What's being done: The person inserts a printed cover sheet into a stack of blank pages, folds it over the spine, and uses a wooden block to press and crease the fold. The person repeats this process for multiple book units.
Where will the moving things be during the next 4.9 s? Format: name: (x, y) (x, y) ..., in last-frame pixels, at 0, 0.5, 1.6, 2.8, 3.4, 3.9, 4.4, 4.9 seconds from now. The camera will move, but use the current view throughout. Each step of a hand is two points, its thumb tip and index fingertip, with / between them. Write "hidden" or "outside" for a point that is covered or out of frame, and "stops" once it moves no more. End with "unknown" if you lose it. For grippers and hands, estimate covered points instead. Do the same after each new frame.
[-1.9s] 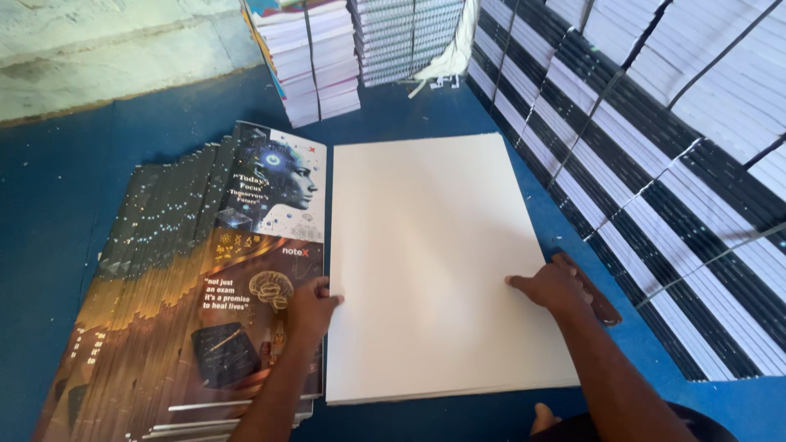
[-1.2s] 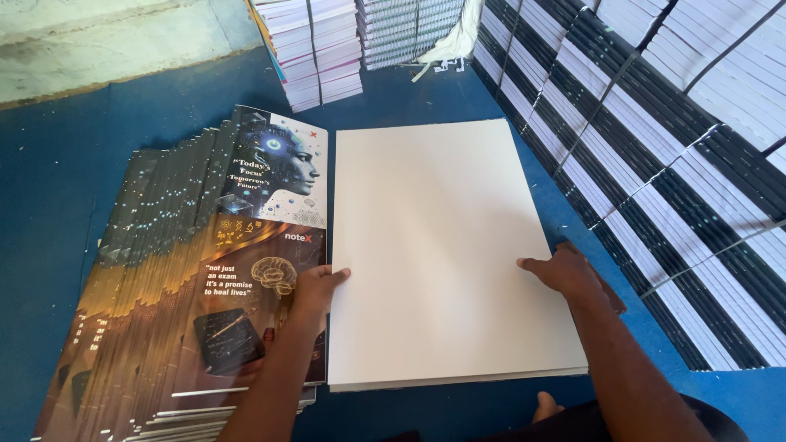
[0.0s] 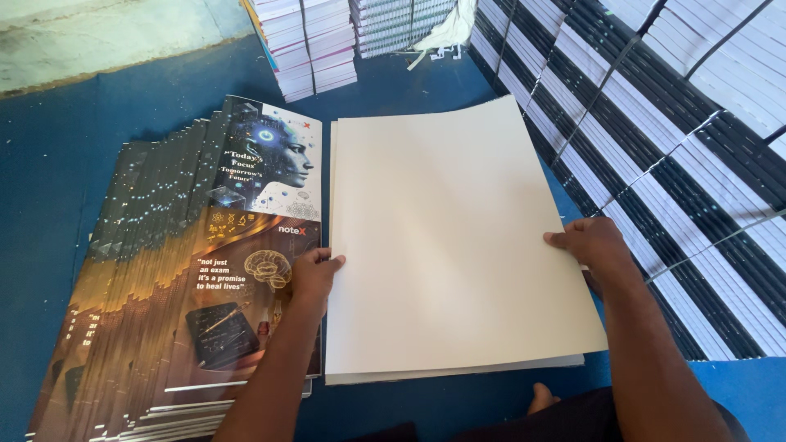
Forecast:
printed cover sheet with blank pages: (445, 236) (454, 238) (451, 235) (421, 221) (417, 223) (416, 233) stops
left hand: (344, 256)/(338, 252) (348, 264)/(338, 262) (365, 265)/(353, 245) (374, 224)/(378, 241) (377, 230)/(373, 241) (377, 244)/(360, 244) (372, 248)/(360, 241) (371, 250)/(362, 243)
right hand: (546, 239)/(559, 242) (557, 225)/(565, 210) (477, 220)/(485, 186) (394, 259)/(390, 226) (424, 210)/(440, 177) (417, 221)/(439, 181) (416, 225)/(440, 185) (413, 229)/(438, 189)

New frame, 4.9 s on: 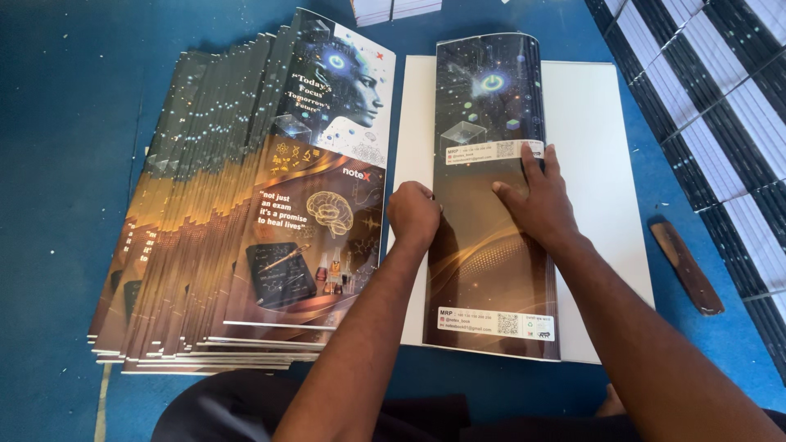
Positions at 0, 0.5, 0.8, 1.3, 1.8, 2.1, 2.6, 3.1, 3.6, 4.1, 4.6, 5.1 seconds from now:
brown wooden block: (685, 266) (685, 266) (685, 266) (685, 266) (685, 266) (685, 266) (680, 258) (673, 248) (554, 208) (549, 219) (555, 182) (556, 134)
left hand: (439, 205)/(429, 196) (432, 206)/(428, 197) (436, 190)/(442, 176) (468, 195)/(460, 180) (486, 221)/(481, 172) (484, 226)/(485, 174) stops
right hand: (494, 188)/(528, 145) (493, 190)/(527, 147) (492, 192)/(525, 150) (494, 192)/(521, 159) (490, 195)/(519, 163) (535, 179)/(545, 165) (645, 227)/(663, 227) (652, 239)/(669, 235) (544, 214)/(528, 188) (551, 229)/(528, 202) (554, 191)/(536, 165) (553, 149)/(539, 120)

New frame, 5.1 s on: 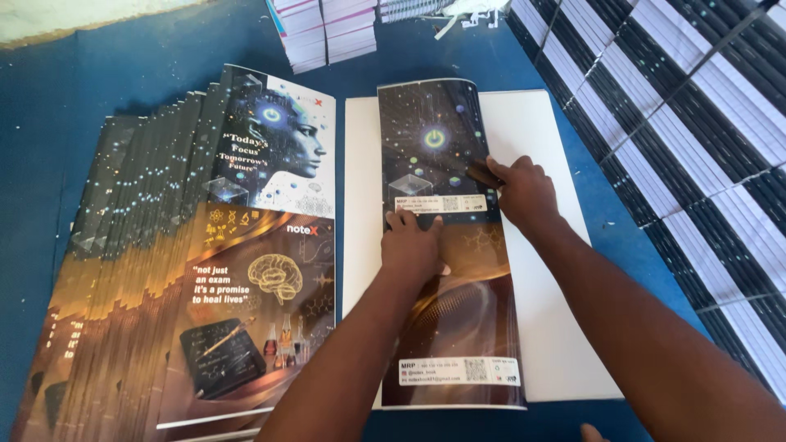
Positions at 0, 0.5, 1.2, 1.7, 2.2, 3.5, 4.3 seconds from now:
brown wooden block: (501, 182) (494, 134) (486, 98) (486, 130) (491, 173) (511, 307) (511, 364)
right hand: (504, 187)/(487, 160) (498, 147)/(483, 119) (481, 108)/(481, 85) (488, 133)/(479, 115) (490, 171)/(479, 154) (510, 307)/(485, 285) (530, 369)/(483, 354)

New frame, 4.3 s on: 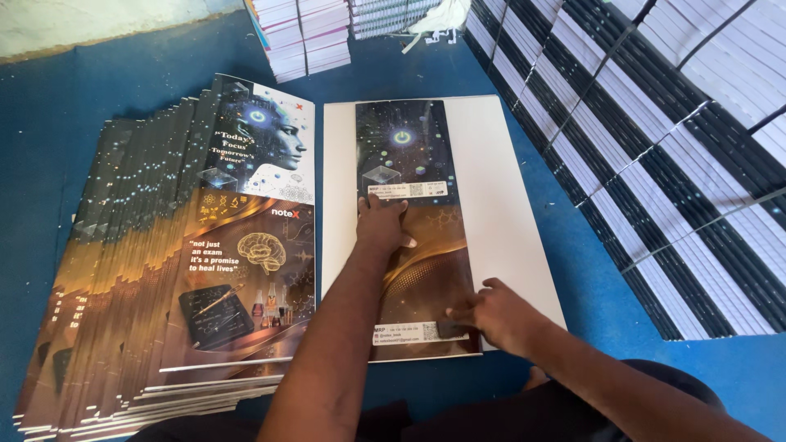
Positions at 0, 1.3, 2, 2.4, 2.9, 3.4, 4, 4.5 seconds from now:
printed cover sheet with blank pages: (411, 216) (414, 215) (374, 179) (277, 209) (258, 216) (244, 211) stops
printed cover sheet with blank pages: (494, 214) (494, 214) (494, 214) (494, 214) (494, 214) (494, 214) (494, 214) (419, 224)
brown wooden block: (469, 323) (602, 253) (533, 273) stops
left hand: (412, 249)/(404, 201) (477, 255)/(451, 213) (393, 205)/(392, 164) (263, 210)/(263, 180) (249, 237)/(216, 209) (318, 255)/(318, 226) (334, 261)/(314, 235) (331, 266)/(314, 240)
right hand: (485, 327)/(446, 317) (556, 251)/(573, 259) (518, 265)/(544, 258) (513, 273)/(554, 249) (514, 271)/(557, 243) (512, 264)/(547, 247) (510, 264)/(540, 261) (512, 258)/(540, 260)

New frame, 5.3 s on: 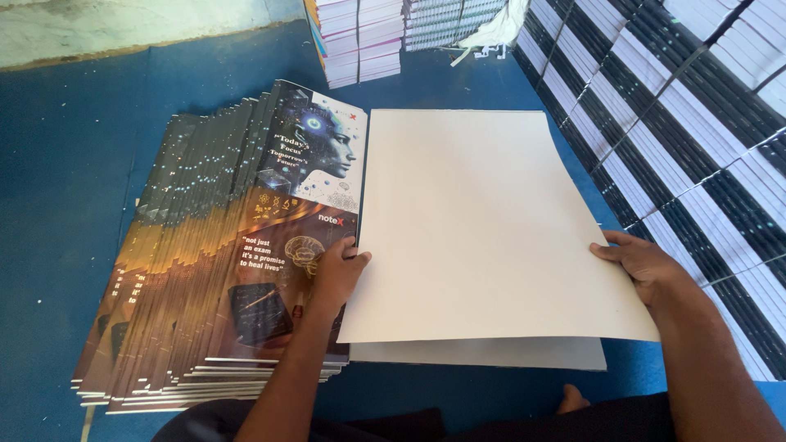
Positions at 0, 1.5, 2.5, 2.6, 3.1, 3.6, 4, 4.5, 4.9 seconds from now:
left hand: (367, 255)/(352, 239) (401, 261)/(392, 236) (407, 260)/(411, 238) (414, 255)/(412, 240) (424, 230)/(421, 243) (426, 234)/(419, 249) (425, 236)/(394, 232) (419, 238)/(392, 228) (400, 240)/(393, 226)
right hand: (592, 245)/(595, 238) (554, 223)/(559, 207) (456, 260)/(455, 234) (448, 261)/(447, 233) (425, 271)/(426, 248) (473, 220)/(491, 185) (473, 220)/(494, 185) (463, 225)/(485, 187) (460, 228)/(483, 189)

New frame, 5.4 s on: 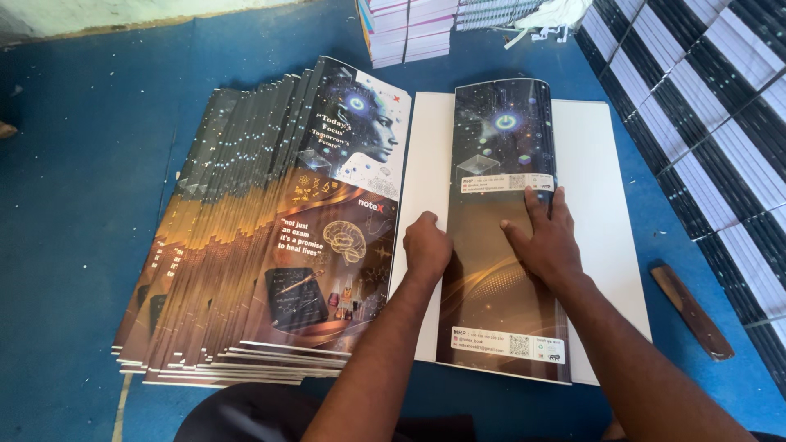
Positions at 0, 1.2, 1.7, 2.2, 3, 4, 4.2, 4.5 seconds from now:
brown wooden block: (690, 311) (690, 311) (690, 311) (690, 311) (690, 311) (703, 312) (703, 311) (689, 281)
left hand: (440, 232)/(433, 218) (437, 232)/(433, 219) (440, 236)/(437, 218) (467, 235)/(465, 231) (492, 247)/(495, 210) (490, 262)/(499, 208) stops
right hand: (503, 227)/(529, 187) (504, 228)/(529, 189) (503, 228)/(527, 191) (502, 230)/(526, 194) (502, 232)/(523, 201) (661, 279)/(684, 293) (682, 297)/(695, 306) (666, 277)/(681, 278)

